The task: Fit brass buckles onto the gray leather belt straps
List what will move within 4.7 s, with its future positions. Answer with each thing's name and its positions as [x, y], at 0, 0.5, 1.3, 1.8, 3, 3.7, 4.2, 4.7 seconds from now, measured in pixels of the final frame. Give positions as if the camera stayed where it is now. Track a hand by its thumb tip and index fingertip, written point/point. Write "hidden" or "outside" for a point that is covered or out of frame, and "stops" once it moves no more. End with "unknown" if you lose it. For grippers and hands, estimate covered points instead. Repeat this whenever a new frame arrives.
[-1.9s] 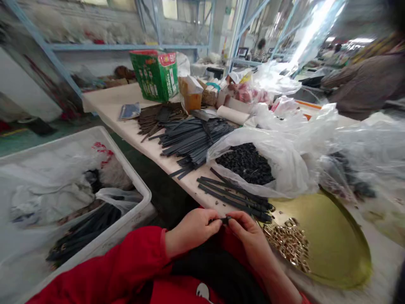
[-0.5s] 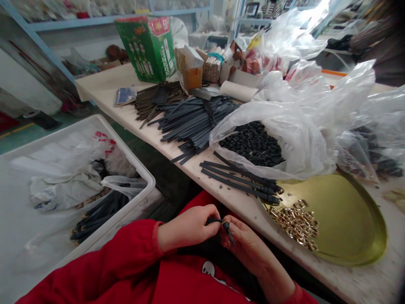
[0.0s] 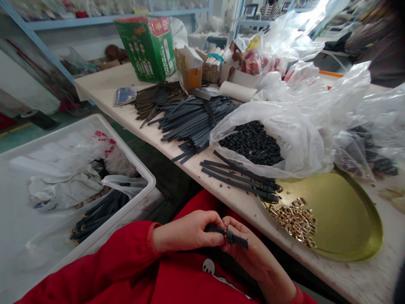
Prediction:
gray leather strap: [216, 231] [214, 227] [215, 230] [222, 233] [212, 258] [208, 288] [204, 278] [211, 256]
brass buckle: [226, 236] [223, 231] [234, 229] [231, 230] hidden hidden hidden hidden
left hand: [225, 239]/[223, 235] [223, 232]/[216, 234] [220, 235]/[220, 240] [219, 236]/[218, 242] [211, 264]/[215, 261] [211, 302]/[221, 284] [209, 292]/[202, 287] [211, 261]/[206, 263]
right hand: [225, 225]/[226, 231] [224, 234]/[228, 235] [224, 229]/[225, 232] [226, 229]/[223, 233] [219, 259]/[216, 262] [225, 300]/[215, 283] [221, 283]/[216, 269] [221, 264]/[214, 251]

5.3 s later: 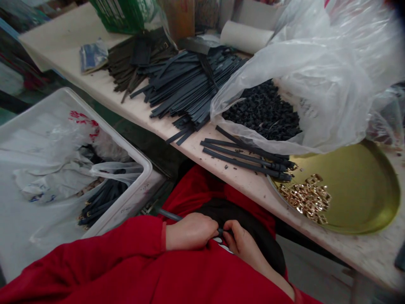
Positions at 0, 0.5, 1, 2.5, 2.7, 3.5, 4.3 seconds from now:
gray leather strap: [196, 225] [195, 227] [188, 230] hidden [247, 152] hidden hidden
gray leather strap: hidden hidden hidden [188, 103] [156, 58] [206, 170] [198, 196]
black keeper loop: hidden hidden hidden hidden hidden [257, 119] [238, 158]
left hand: [216, 234]/[213, 236] [214, 231]/[210, 233] [212, 240]/[212, 238] [191, 105]/[191, 108] [158, 55]/[155, 61] [225, 154]/[232, 143] [224, 173]/[234, 168]
right hand: [227, 232]/[224, 233] [223, 229]/[222, 230] [223, 239]/[218, 240] unknown

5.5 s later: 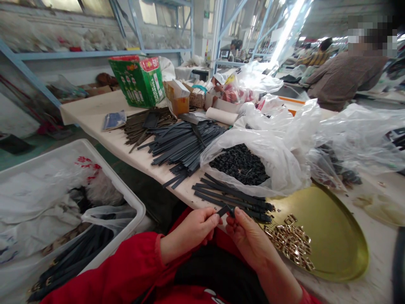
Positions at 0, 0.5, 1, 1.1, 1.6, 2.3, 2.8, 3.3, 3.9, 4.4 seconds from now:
gray leather strap: [215, 218] [219, 223] [230, 227] [227, 226] [227, 217] [224, 231] [228, 226] [224, 225] [226, 228] [225, 239]
brass buckle: hidden hidden hidden hidden [296, 222] [297, 216] [238, 234] [231, 223] [225, 227] [227, 237]
black keeper loop: [232, 213] [226, 221] [225, 228] [222, 228] hidden hidden hidden hidden hidden hidden
left hand: [220, 217]/[220, 228] [222, 225]/[224, 235] [226, 233]/[224, 242] [228, 233]/[231, 232] [231, 218]/[229, 224] [235, 233]/[231, 242] [237, 229]/[238, 233] [226, 229]/[228, 237] [228, 231]/[224, 233] [231, 244]/[225, 244]
right hand: [235, 209]/[235, 211] [227, 223]/[226, 218] [229, 229]/[230, 226] [224, 229]/[226, 227] [295, 220]/[291, 220] [295, 215]/[301, 222] [231, 236]/[230, 231] [234, 222]/[231, 217] [232, 226]/[230, 229] [234, 241]/[234, 242]

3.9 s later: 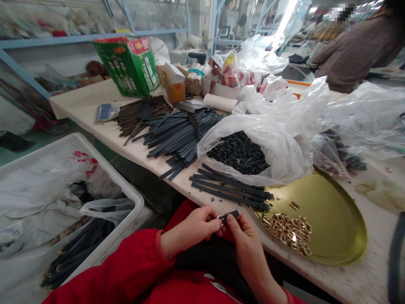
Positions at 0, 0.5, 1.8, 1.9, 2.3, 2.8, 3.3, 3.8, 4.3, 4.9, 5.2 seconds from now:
gray leather strap: [221, 219] [221, 230] [212, 189] [211, 194] [215, 211] [219, 217] [213, 222] [207, 226] [204, 231] [214, 236] [215, 247]
brass buckle: [221, 218] [223, 228] hidden hidden hidden hidden [218, 219] [219, 226] [223, 233] [233, 237] [234, 246]
black keeper loop: hidden hidden [228, 184] [226, 191] [228, 207] [228, 214] [224, 217] [223, 230] [222, 241] [219, 237] [219, 248]
left hand: [224, 222]/[219, 223] [227, 235]/[220, 235] [221, 189]/[222, 194] [219, 195]/[222, 200] [223, 212]/[228, 221] [226, 217]/[228, 226] [220, 227]/[224, 208] [218, 228]/[214, 219] [221, 234]/[219, 230] [219, 243]/[219, 238] [215, 254]/[219, 247]
right hand: [227, 216]/[226, 219] [230, 232]/[229, 233] [227, 183]/[224, 188] [226, 188]/[222, 193] [231, 203]/[220, 206] [229, 212]/[222, 210] [229, 214]/[228, 219] [228, 226]/[221, 225] [226, 237]/[230, 244] [222, 235]/[224, 241] [222, 243]/[223, 248]

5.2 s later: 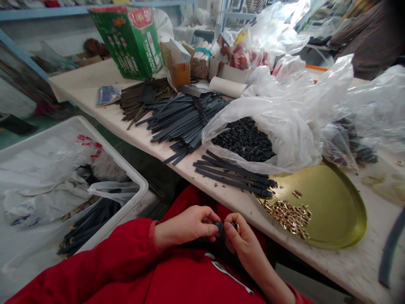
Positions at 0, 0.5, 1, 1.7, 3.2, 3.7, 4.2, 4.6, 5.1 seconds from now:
gray leather strap: [217, 226] [215, 238] [213, 247] [213, 254] [214, 183] [223, 177] [231, 172] [231, 172] hidden
brass buckle: [235, 225] hidden hidden hidden [259, 196] hidden hidden hidden hidden
black keeper loop: [221, 227] [217, 238] [215, 247] [215, 253] hidden hidden hidden hidden hidden
left hand: [218, 232]/[221, 227] [214, 240]/[219, 235] [211, 247]/[215, 247] [211, 251]/[204, 263] [224, 186]/[219, 186] [198, 141]/[195, 141] [181, 137]/[182, 139] [186, 139]/[188, 141] [194, 115]/[191, 118]
right hand: [224, 222]/[225, 227] [219, 236]/[218, 239] [219, 246]/[218, 249] [217, 253]/[218, 255] [247, 192]/[247, 194] unknown

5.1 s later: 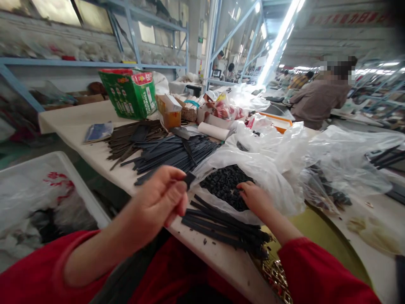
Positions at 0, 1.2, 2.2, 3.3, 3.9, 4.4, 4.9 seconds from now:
gray leather strap: [161, 215] [186, 290] outside outside outside outside outside
black keeper loop: [239, 188] [229, 251] [229, 271] [221, 270] [219, 274] [219, 275] [224, 273]
left hand: [181, 187]/[178, 185] [216, 262]/[219, 277] [205, 300]/outside outside outside outside outside
right hand: [242, 191]/[238, 189] [231, 251]/[226, 240] [231, 266]/[234, 276] [223, 267]/[218, 268] [217, 271]/[218, 279] [217, 270]/[219, 279] [221, 269]/[223, 278]

